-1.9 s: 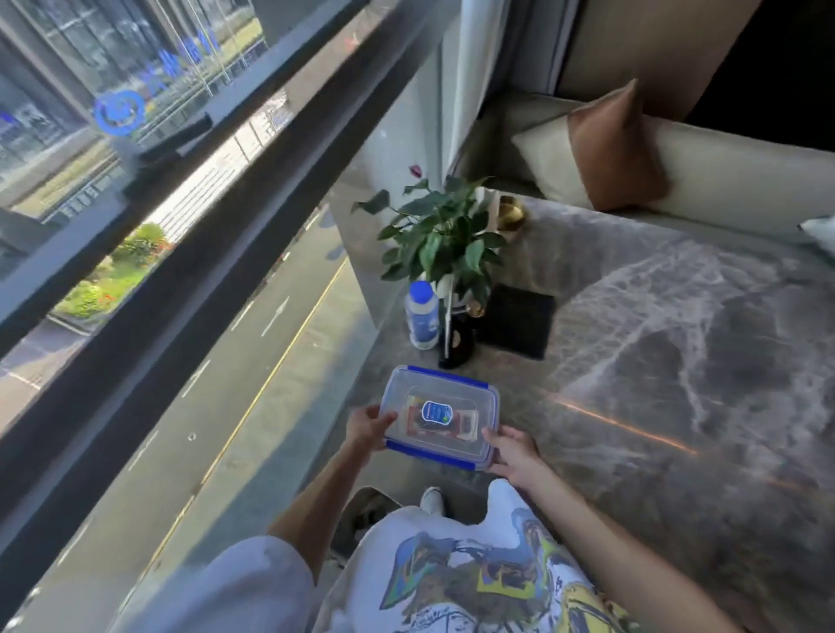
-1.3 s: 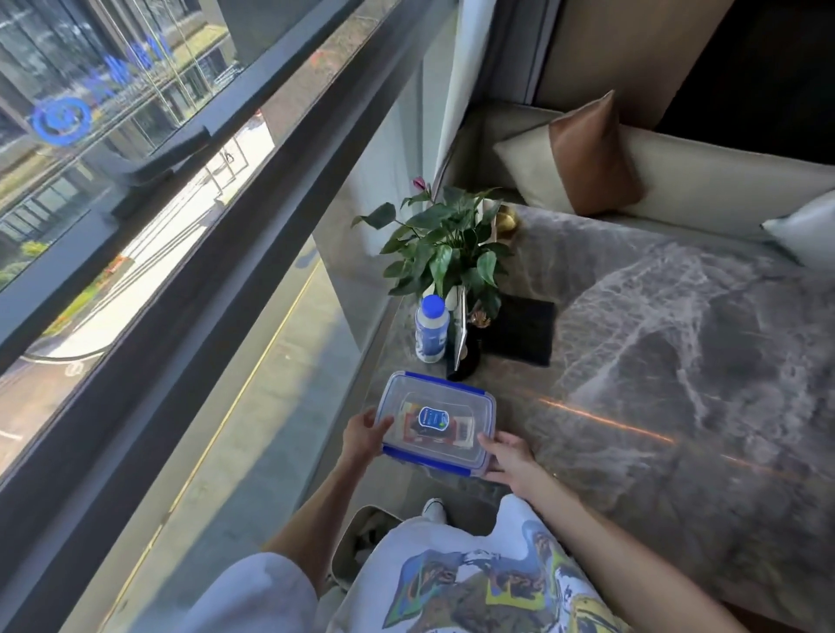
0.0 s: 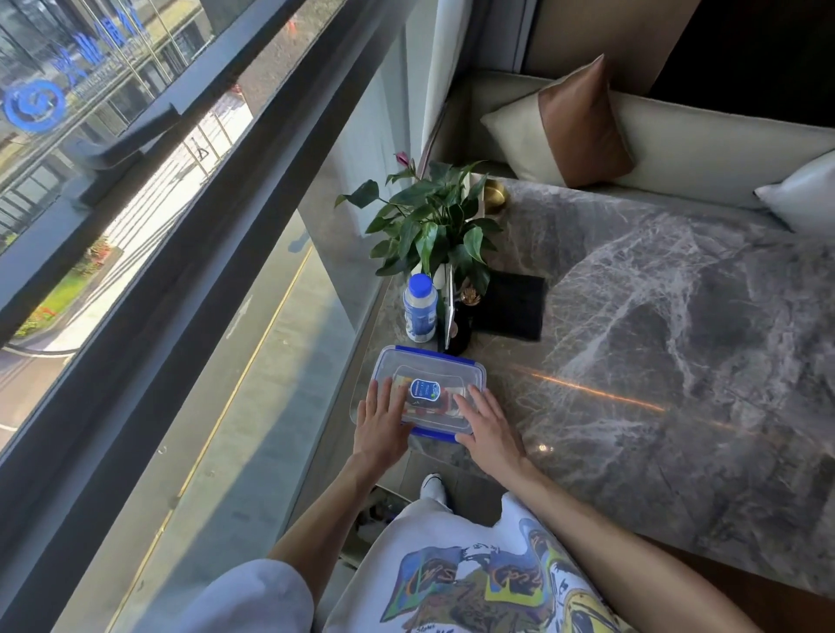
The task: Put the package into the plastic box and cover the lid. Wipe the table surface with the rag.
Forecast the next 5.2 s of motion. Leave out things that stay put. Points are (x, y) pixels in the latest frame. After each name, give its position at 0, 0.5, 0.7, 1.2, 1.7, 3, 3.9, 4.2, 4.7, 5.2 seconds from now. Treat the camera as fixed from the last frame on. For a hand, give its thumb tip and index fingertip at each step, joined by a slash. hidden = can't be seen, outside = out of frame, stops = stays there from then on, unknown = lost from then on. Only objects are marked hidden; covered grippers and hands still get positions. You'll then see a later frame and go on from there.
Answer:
clear plastic box with blue-clipped lid: (427, 393) (419, 394) (419, 394) (407, 391) (407, 391) hidden hidden hidden hidden hidden
dark folded rag: (509, 305) (509, 305) (509, 305) (509, 305) (512, 305) outside outside outside outside outside
left hand: (414, 423)/(404, 380) (456, 416)/(454, 393) (497, 402)/(496, 390) (524, 303)/(521, 317) (497, 287)/(483, 279) outside (813, 408)/(770, 380) (832, 406)/(785, 377) (825, 405)/(780, 379) (819, 407)/(776, 379)
right hand: (461, 432)/(460, 390) (508, 437)/(505, 404) (564, 423)/(558, 394) (559, 324)/(550, 303) (533, 326)/(522, 305) outside outside outside outside outside

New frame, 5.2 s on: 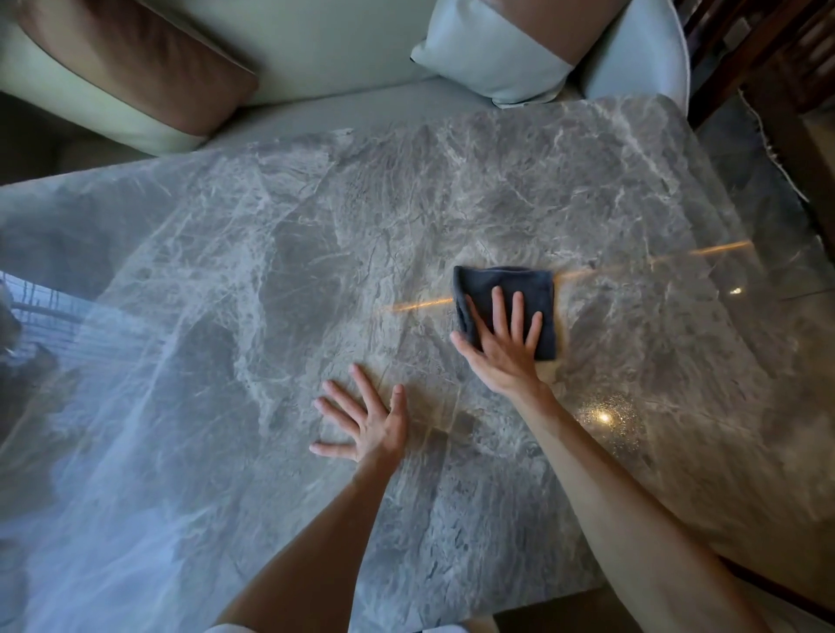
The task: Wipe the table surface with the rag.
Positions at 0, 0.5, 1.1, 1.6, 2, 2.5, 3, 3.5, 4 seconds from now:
dark folded rag: (505, 312) (496, 303) (488, 284) (498, 275) (528, 285) (582, 293) (598, 317) (560, 287) (530, 245)
right hand: (455, 332)/(470, 298) (453, 302)/(477, 273) (444, 287)/(463, 256) (451, 278)/(472, 247) (494, 294)/(500, 263) (556, 301)/(558, 267) (564, 312)/(576, 282) (520, 282)/(537, 254) (493, 247)/(506, 217)

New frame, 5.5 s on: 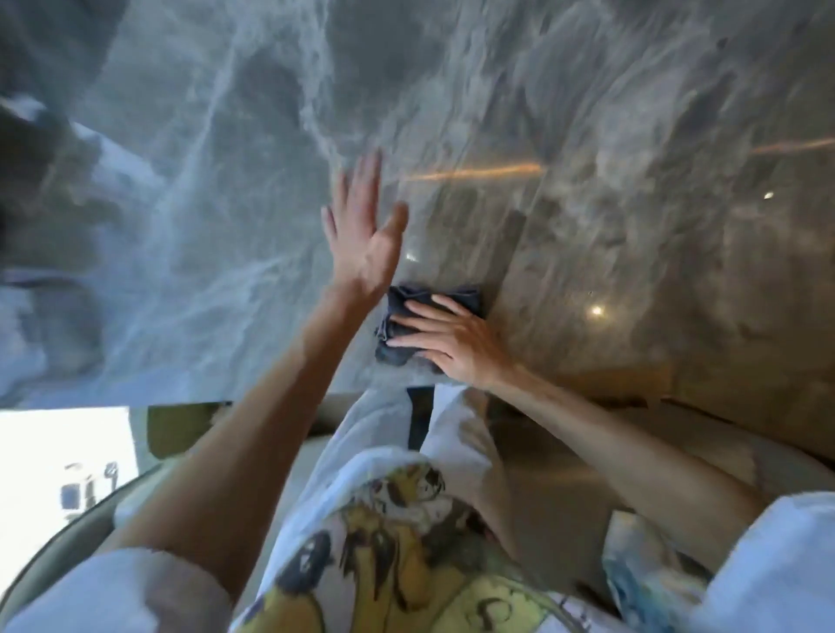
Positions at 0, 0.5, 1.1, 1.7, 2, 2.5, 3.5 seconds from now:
dark folded rag: (428, 324) (405, 461) (378, 205) outside outside outside (27, 116)
left hand: (404, 202)/(372, 149) (382, 355)/(372, 312) (242, 63)/(289, 118) unknown
right hand: (419, 345)/(392, 338) (395, 457)/(380, 450) unknown

